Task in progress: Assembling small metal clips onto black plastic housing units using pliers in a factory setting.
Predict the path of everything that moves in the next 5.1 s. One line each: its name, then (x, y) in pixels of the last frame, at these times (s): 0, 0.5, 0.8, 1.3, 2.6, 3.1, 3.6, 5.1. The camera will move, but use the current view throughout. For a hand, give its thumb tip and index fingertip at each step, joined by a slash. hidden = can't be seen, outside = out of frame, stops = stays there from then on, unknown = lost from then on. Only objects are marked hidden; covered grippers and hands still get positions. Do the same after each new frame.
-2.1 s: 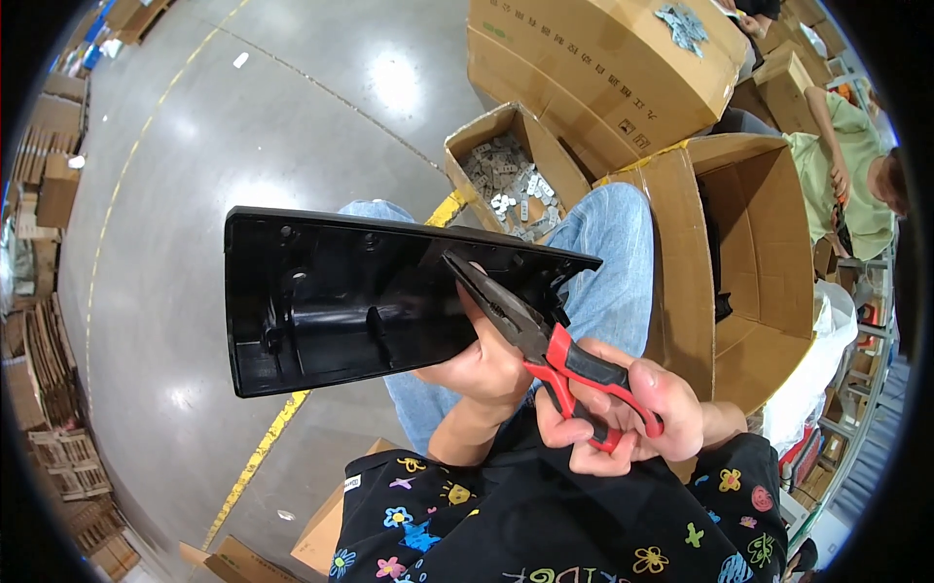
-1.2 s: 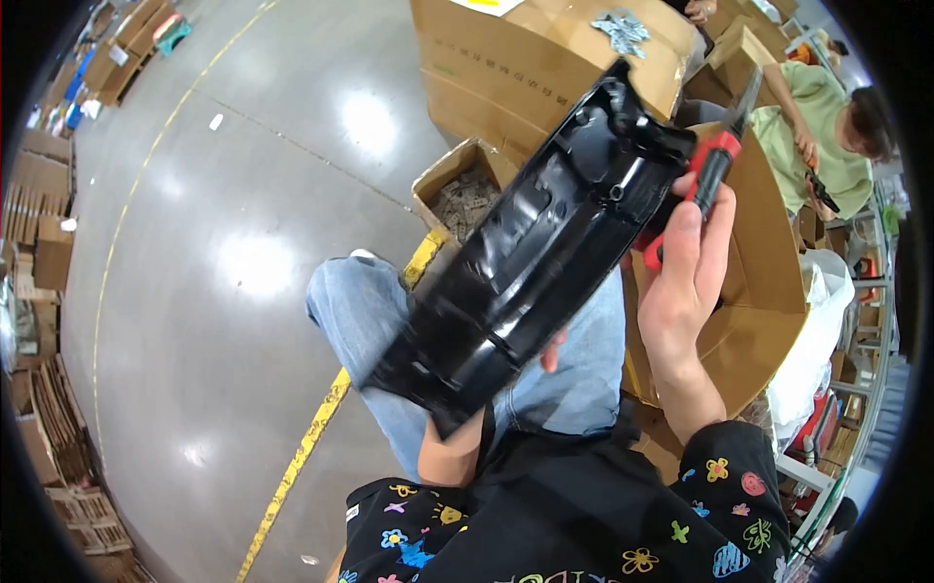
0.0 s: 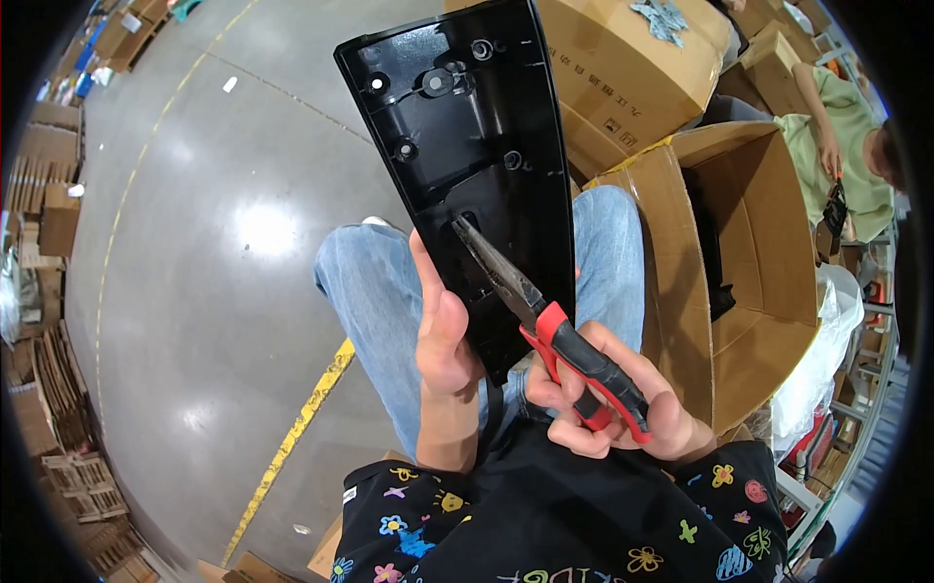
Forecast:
red and black needle-nose pliers: (547, 324) (522, 337) (538, 352) (537, 380) (607, 254) (647, 230) (666, 59) hidden
black plastic housing: (482, 197) (477, 208) (476, 211) (484, 224) (508, 193) (540, 173) (619, 51) (636, 15)
left hand: (429, 292)/(498, 216) (433, 333)/(474, 250) (439, 333)/(460, 247) (458, 335)/(443, 243) (448, 273)/(458, 205) (557, 264)/(512, 192) (551, 232)/(538, 229) (473, 267)/(464, 279)
right hand: (682, 402)/(562, 392) (578, 415)/(548, 402) (603, 448)/(551, 395) (591, 444)/(507, 410) (553, 317)/(593, 213) (601, 286)/(637, 202) (631, 70)/(639, 56) (620, 326)/(632, 315)

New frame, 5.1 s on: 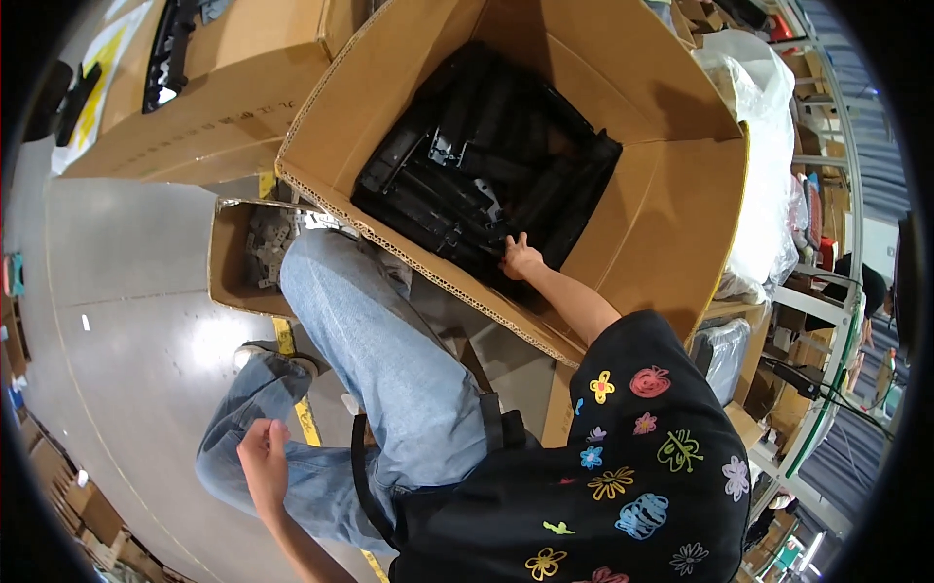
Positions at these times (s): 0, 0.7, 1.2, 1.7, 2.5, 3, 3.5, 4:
red and black needle-nose pliers: hidden (566, 145) (229, 369) (289, 245) (313, 260) (290, 252) (255, 424) (300, 512)
black plastic housing: hidden (524, 146) (188, 411) (144, 441) (152, 461) (168, 406) (197, 466) (225, 502)
small silver metal clip: hidden hidden hidden hidden hidden (273, 258) (217, 424) (258, 503)
left hand: (276, 424)/(281, 433) (247, 422)/(269, 430) (144, 402)/(175, 349) (138, 463)/(127, 431) (147, 503)/(134, 445) (161, 401)/(159, 388) (210, 475)/(187, 434) (255, 522)/(225, 472)
right hand: (504, 262)/(511, 239) (544, 150)/(553, 145) (271, 418)/(253, 445) (295, 257)/(282, 233) (311, 271)/(318, 265) (280, 262)/(288, 249) (235, 426)/(233, 421) (283, 501)/(272, 507)

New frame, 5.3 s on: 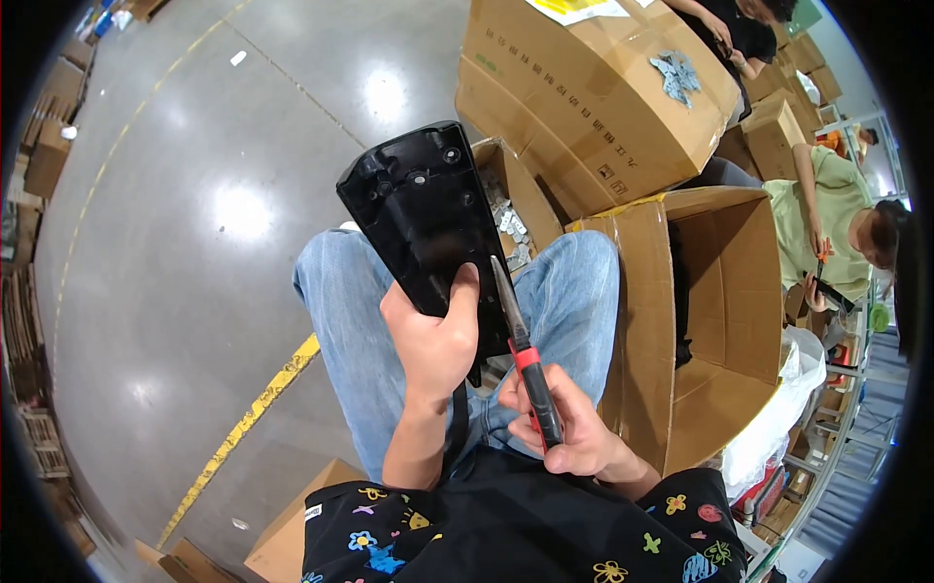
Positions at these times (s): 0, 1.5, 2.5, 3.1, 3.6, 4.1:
red and black needle-nose pliers: (524, 354) (552, 372) (574, 350) (747, 173) (565, 370) (525, 360)
black plastic housing: (435, 240) (452, 261) (399, 255) (564, 335) (494, 247) (482, 237)
left hand: (465, 266)/(464, 259) (484, 295)/(482, 283) (437, 271)/(425, 259) (427, 298)/(534, 287) (457, 327)/(484, 227) (436, 310)/(464, 231)
right hand: (543, 470)/(513, 399) (600, 391)/(513, 362) (569, 411)/(585, 385) (732, 226)/(728, 210) (670, 470)/(567, 411) (637, 452)/(525, 416)

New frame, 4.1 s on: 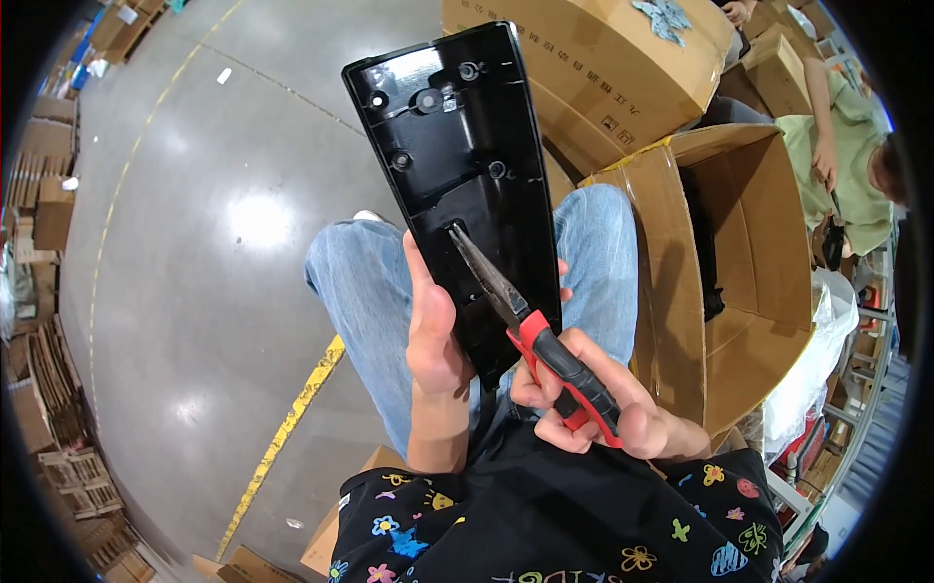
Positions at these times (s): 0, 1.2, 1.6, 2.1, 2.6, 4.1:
red and black needle-nose pliers: (528, 326) (528, 383) (547, 375) (563, 333) (567, 305) (692, 26)
black plastic housing: (470, 204) (468, 222) (468, 227) (502, 206) (368, 241) (665, 20)
left hand: (429, 285)/(456, 201) (421, 342)/(501, 227) (422, 350)/(453, 247) (478, 320)/(431, 232) (356, 292)/(363, 225) (452, 240)/(452, 231)
right hand: (654, 419)/(539, 385) (568, 411)/(495, 401) (609, 387)/(500, 390) (566, 365)/(562, 294) (589, 322)/(576, 263) (638, 2)/(640, 19)

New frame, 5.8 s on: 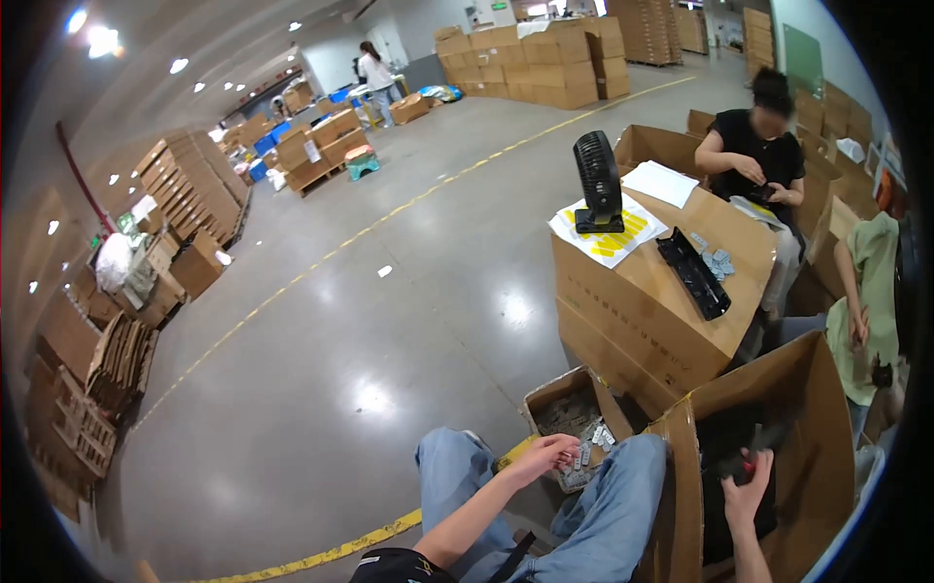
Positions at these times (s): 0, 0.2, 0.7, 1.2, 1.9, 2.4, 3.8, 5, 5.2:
red and black needle-nose pliers: (749, 463) (617, 466) (576, 432) (587, 421) (611, 396) (621, 466) (604, 497) (543, 524) (537, 518)
black plastic housing: (747, 449) (617, 404) (467, 381) (509, 378) (521, 405) (566, 510) (514, 541) (507, 445) (507, 448)
small silver metal clip: hidden hidden hidden hidden (579, 393) (590, 487) (568, 516) hidden hidden
left hand: (565, 440)/(573, 444) (574, 403)/(600, 397) (472, 380)/(472, 378) (515, 381)/(515, 378) (532, 416)/(529, 401) (573, 492)/(578, 480) (561, 517)/(571, 509) (518, 458)/(518, 451) (520, 464)/(521, 456)
right hand: (729, 470)/(745, 458) (617, 481)/(614, 448) (570, 439)/(577, 440) (567, 477)/(573, 475) (596, 390)/(595, 388) (603, 473)/(598, 472) (581, 498)/(575, 495) (544, 576)/(540, 548) outside/(531, 550)

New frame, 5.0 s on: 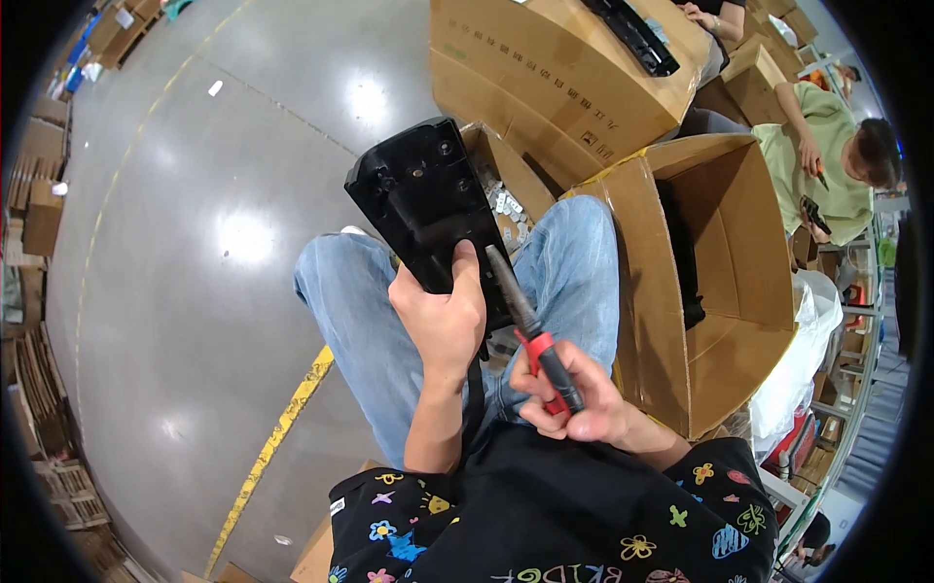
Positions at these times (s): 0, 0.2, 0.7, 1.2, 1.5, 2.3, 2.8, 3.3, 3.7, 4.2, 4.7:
red and black needle-nose pliers: (537, 344) (518, 334) (519, 351) (545, 342) (539, 338) (523, 268) (630, 161) (597, 205) (507, 304) (505, 305) (499, 309)
black plastic housing: (435, 226) (438, 230) (438, 240) (435, 238) (425, 235) (412, 228) (448, 214) (464, 217) (444, 203) (461, 197) (450, 202)
left hand: (460, 244)/(455, 232) (465, 252)/(463, 239) (470, 267)/(469, 258) (472, 270)/(469, 257) (466, 269)/(464, 255) (440, 250)/(428, 238) (447, 278)/(428, 223) (424, 256)/(450, 190) (411, 253)/(441, 201) (425, 262)/(434, 197) (424, 265)/(422, 202)
right hand: (573, 428)/(543, 382) (541, 443)/(525, 384) (523, 430)/(531, 396) (599, 417)/(532, 372) (611, 392)/(519, 355) (563, 293)/(537, 252) (608, 195)/(621, 162) (653, 274)/(605, 263) (595, 418)/(530, 373) (595, 410)/(517, 364) (606, 366)/(529, 385)

